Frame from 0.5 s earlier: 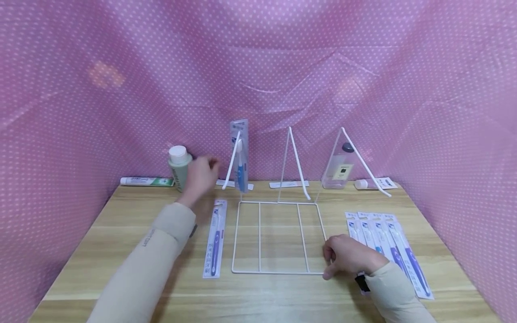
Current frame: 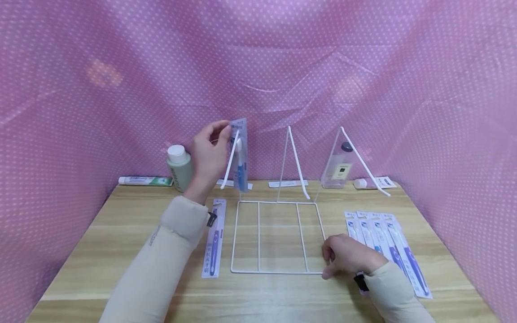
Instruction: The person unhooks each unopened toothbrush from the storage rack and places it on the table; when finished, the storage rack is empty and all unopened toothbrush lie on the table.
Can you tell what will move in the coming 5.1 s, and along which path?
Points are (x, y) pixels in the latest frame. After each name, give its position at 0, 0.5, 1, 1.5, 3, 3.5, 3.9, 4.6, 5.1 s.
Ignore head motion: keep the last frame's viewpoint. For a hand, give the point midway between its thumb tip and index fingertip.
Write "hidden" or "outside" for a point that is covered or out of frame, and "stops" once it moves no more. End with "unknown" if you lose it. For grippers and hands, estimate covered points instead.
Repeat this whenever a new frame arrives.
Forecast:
packaged blue toothbrush: (240, 160) (238, 163) (236, 180) (226, 201) (196, 234) (197, 240) stops
left hand: (226, 126) (227, 131) (224, 144) (215, 164) (186, 182) (189, 194) (194, 198) (195, 203) (217, 142)

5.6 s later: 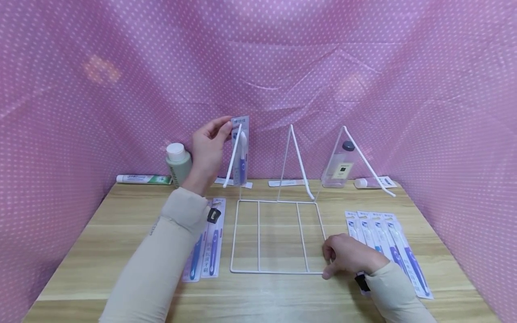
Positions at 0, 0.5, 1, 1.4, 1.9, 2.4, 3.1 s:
packaged purple toothbrush: (241, 152) (242, 154) (239, 163) (233, 170) (225, 190) (219, 221) (175, 217)
left hand: (228, 121) (230, 122) (228, 129) (227, 133) (217, 148) (214, 165) (167, 162)

